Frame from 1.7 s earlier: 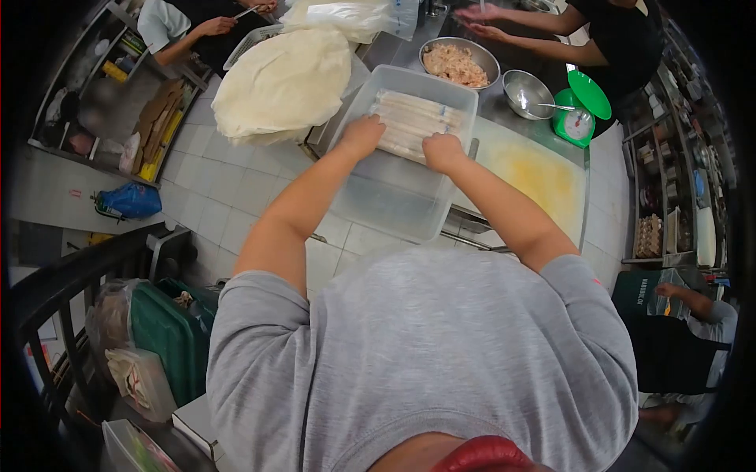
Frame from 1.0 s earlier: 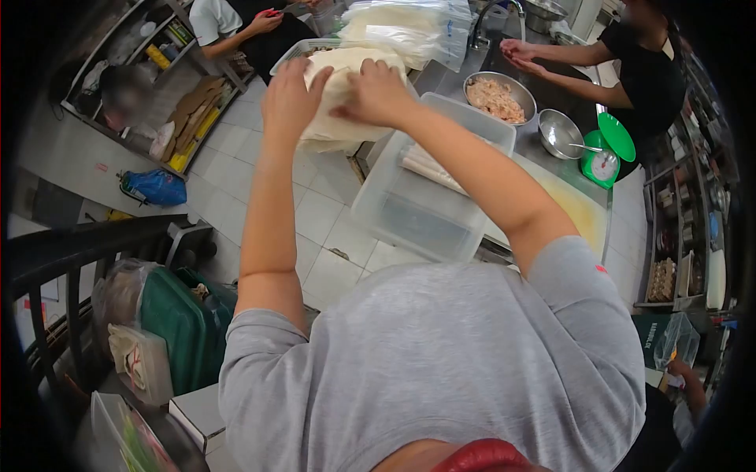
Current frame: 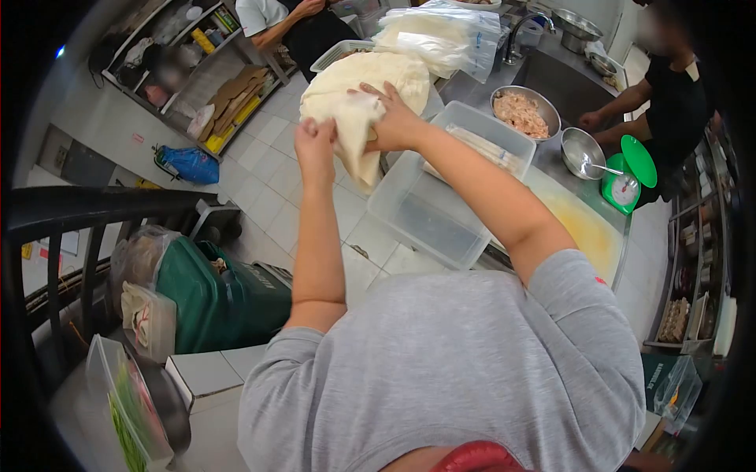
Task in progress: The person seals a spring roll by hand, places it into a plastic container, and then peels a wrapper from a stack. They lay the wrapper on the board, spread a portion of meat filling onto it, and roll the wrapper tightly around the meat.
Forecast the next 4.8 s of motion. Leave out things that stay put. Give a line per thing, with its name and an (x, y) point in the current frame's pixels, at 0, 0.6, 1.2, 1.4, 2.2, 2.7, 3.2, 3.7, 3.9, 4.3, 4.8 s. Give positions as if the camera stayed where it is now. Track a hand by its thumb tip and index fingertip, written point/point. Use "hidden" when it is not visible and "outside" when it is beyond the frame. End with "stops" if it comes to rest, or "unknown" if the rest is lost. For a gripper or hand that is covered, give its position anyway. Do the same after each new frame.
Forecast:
torn spring roll wrapper: (357, 132) (432, 230) (591, 222) (605, 206) (590, 223) (618, 242) (600, 230) (594, 182) (571, 151) (441, 12) (418, 36)
clear plastic bag: (439, 38) (439, 38) (439, 38) (439, 38) (439, 38) (439, 38) (439, 38) (448, 37) (447, 36) outside (435, 11)
left hand: (330, 111)/(314, 118) (437, 217)/(433, 207) (600, 208)/(595, 200) (613, 223)/(609, 214) (607, 217)/(603, 216) (615, 269)/(616, 262) (563, 164)/(545, 145) (407, 39)/(400, 33) (398, 13)/(395, 11) outside (332, 79)/(324, 74)
right hand: (366, 152)/(347, 120) (384, 144)/(369, 120) (622, 197)/(613, 201) (642, 208)/(636, 209) (612, 225)/(607, 227) (628, 241)/(621, 232) (622, 225)/(614, 214) (608, 176)/(600, 169) (581, 136)/(575, 133) (460, 1)/(452, 3) (386, 80)/(397, 68)

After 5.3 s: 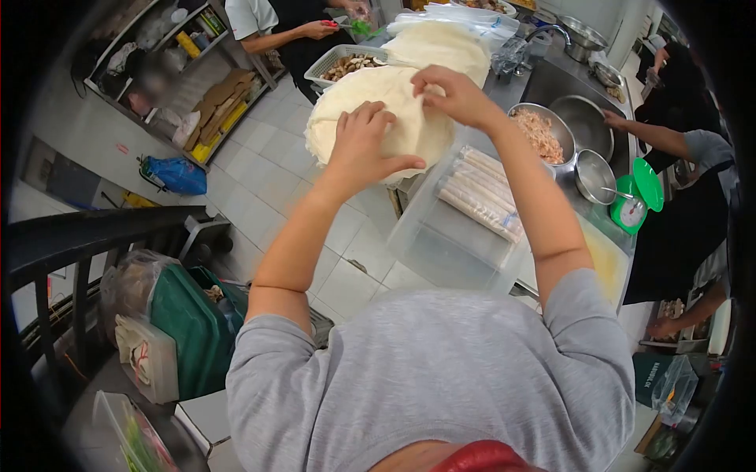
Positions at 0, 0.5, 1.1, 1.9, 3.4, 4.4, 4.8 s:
round spring roll wrapper: (384, 116) (389, 126) (383, 131) (375, 122) (445, 204) (588, 274) (583, 272)
left hand: (414, 156)/(395, 123) (424, 109)/(400, 109) (380, 76)/(381, 79) (380, 78)/(359, 87) (413, 115)/(418, 107) (570, 264)/(558, 253) (576, 257)/(570, 251)
right hand: (429, 98)/(418, 89) (420, 100)/(415, 93) (402, 100)/(397, 95) (376, 128)/(381, 81) (455, 159)/(445, 126) (601, 294)/(603, 289) (579, 276)/(588, 257)

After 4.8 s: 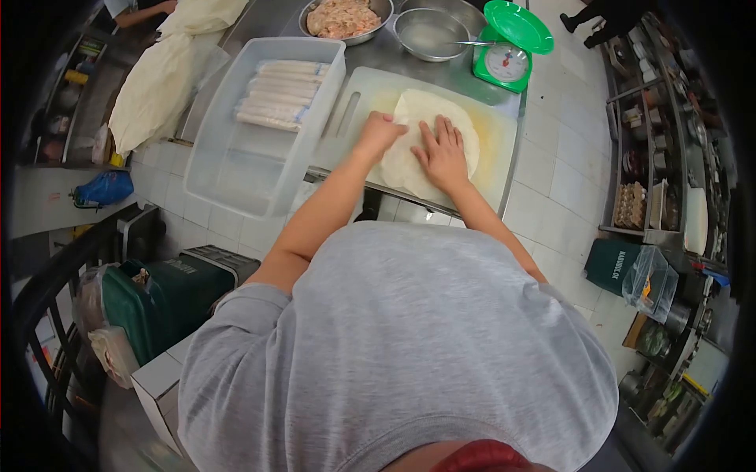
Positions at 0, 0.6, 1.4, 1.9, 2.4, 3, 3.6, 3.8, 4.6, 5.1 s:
left hand: (406, 127)/(401, 123) (378, 93)/(386, 96) (413, 106)/(410, 112) (382, 100)/(378, 104) (379, 95)/(373, 101) (377, 135)/(356, 125) (385, 182)/(365, 149) (384, 144)/(363, 119) (382, 149)/(358, 125) (435, 162)/(435, 132)
right hand: (415, 148)/(425, 123) (415, 151)/(419, 123) (447, 113)/(453, 108) (459, 128)/(465, 126) (458, 133)/(464, 133) (463, 142)/(480, 130) (460, 169)/(484, 145) (470, 173)/(496, 148) (475, 149)/(490, 138) (481, 155)/(489, 149)

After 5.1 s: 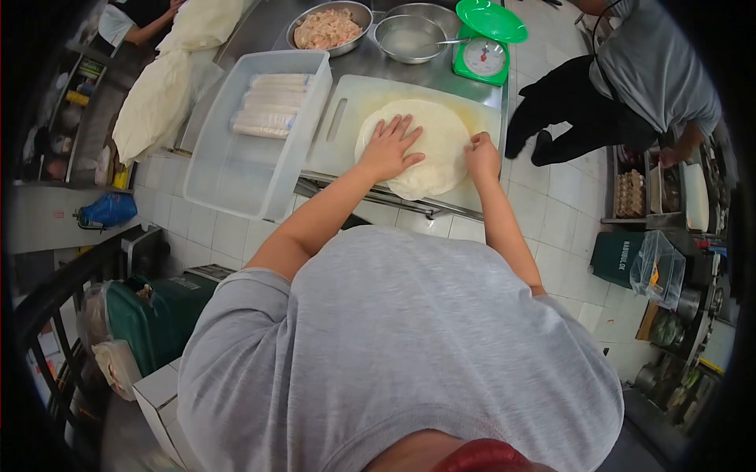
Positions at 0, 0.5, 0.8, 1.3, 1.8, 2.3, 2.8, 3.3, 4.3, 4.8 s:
left hand: (422, 157)/(420, 128) (406, 158)/(398, 124) (373, 159)/(366, 137) (371, 156)/(364, 136) (358, 147)/(351, 127) (355, 146)/(343, 128) stops
right hand: (468, 148)/(475, 141) (440, 150)/(462, 126) (411, 70)/(427, 51) (399, 50)/(409, 57) (429, 146)/(460, 127) (367, 84)/(380, 75) (367, 158)/(360, 139) (422, 136)/(455, 121) (338, 40)/(346, 36) (331, 32)/(342, 28)

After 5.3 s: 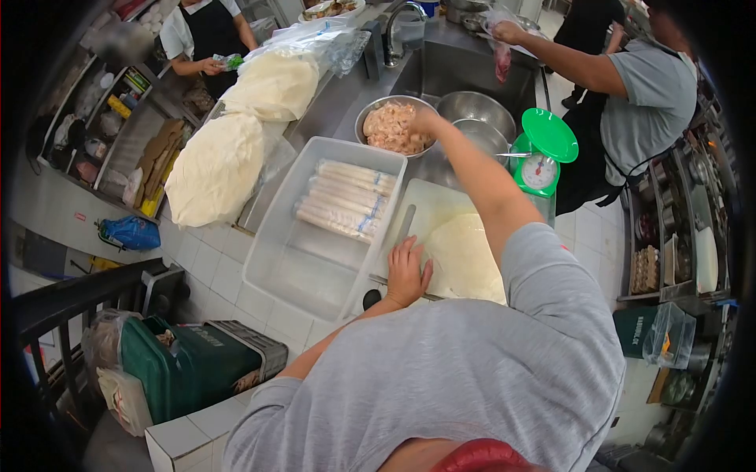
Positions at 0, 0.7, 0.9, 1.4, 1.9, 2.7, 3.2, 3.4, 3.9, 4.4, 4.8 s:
portion of meat filling: (413, 130) (550, 130) (550, 131) (550, 131) (549, 134) (553, 137) (553, 137) (553, 137) (553, 137) (553, 137) (543, 133)
left hand: (429, 263)/(421, 246) (432, 263)/(424, 248) (431, 264)/(425, 248) (430, 264)/(428, 249) (430, 265)/(428, 249) (439, 256)/(433, 240) (558, 169)/(556, 180) (559, 153)/(561, 162) (533, 168)/(530, 185) (423, 256)/(415, 245) (420, 257)/(415, 249)
right hand: (411, 134)/(415, 127) (550, 126)/(554, 125) (557, 119)/(565, 117) (557, 111)/(562, 111) (548, 128)/(555, 131) (573, 113)/(571, 114) (615, 222)/(608, 220) (607, 266)/(602, 264) (603, 239)/(600, 234) (435, 92)/(442, 86) (518, 114)/(539, 108)

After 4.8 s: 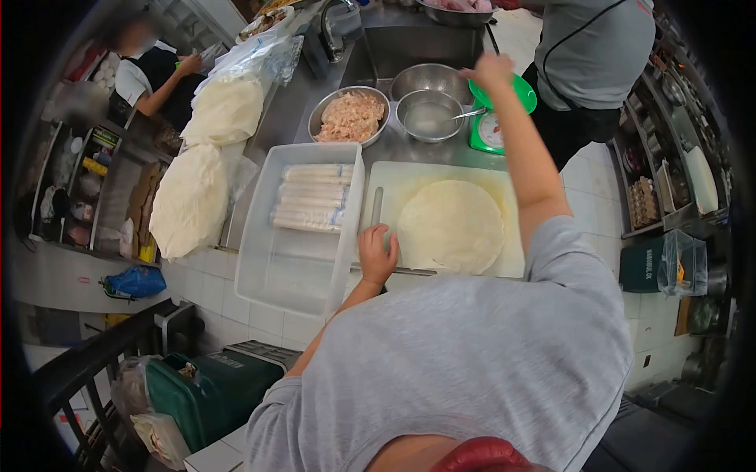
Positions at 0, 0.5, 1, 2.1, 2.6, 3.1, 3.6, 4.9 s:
portion of meat filling: (491, 85) (500, 84) (443, 223) (439, 226) (443, 225) (443, 225) (446, 233) (435, 230)
metal spoon: (465, 114) (465, 114) (465, 114) (465, 114) (459, 116) (388, 131) (396, 117) (396, 117)
left hand: (393, 235)/(386, 228) (394, 236)/(388, 228) (393, 235)/(388, 228) (436, 172)/(430, 162) (481, 122)/(465, 118) (410, 171)/(402, 167) (445, 248)/(444, 218) (430, 244)/(426, 227)
right hand: (459, 73)/(480, 61) (494, 88)/(500, 92) (482, 164)/(482, 152) (445, 238)/(440, 234) (502, 249)/(499, 240) (491, 221)/(489, 208) (453, 242)/(447, 221) (438, 236)/(440, 230)

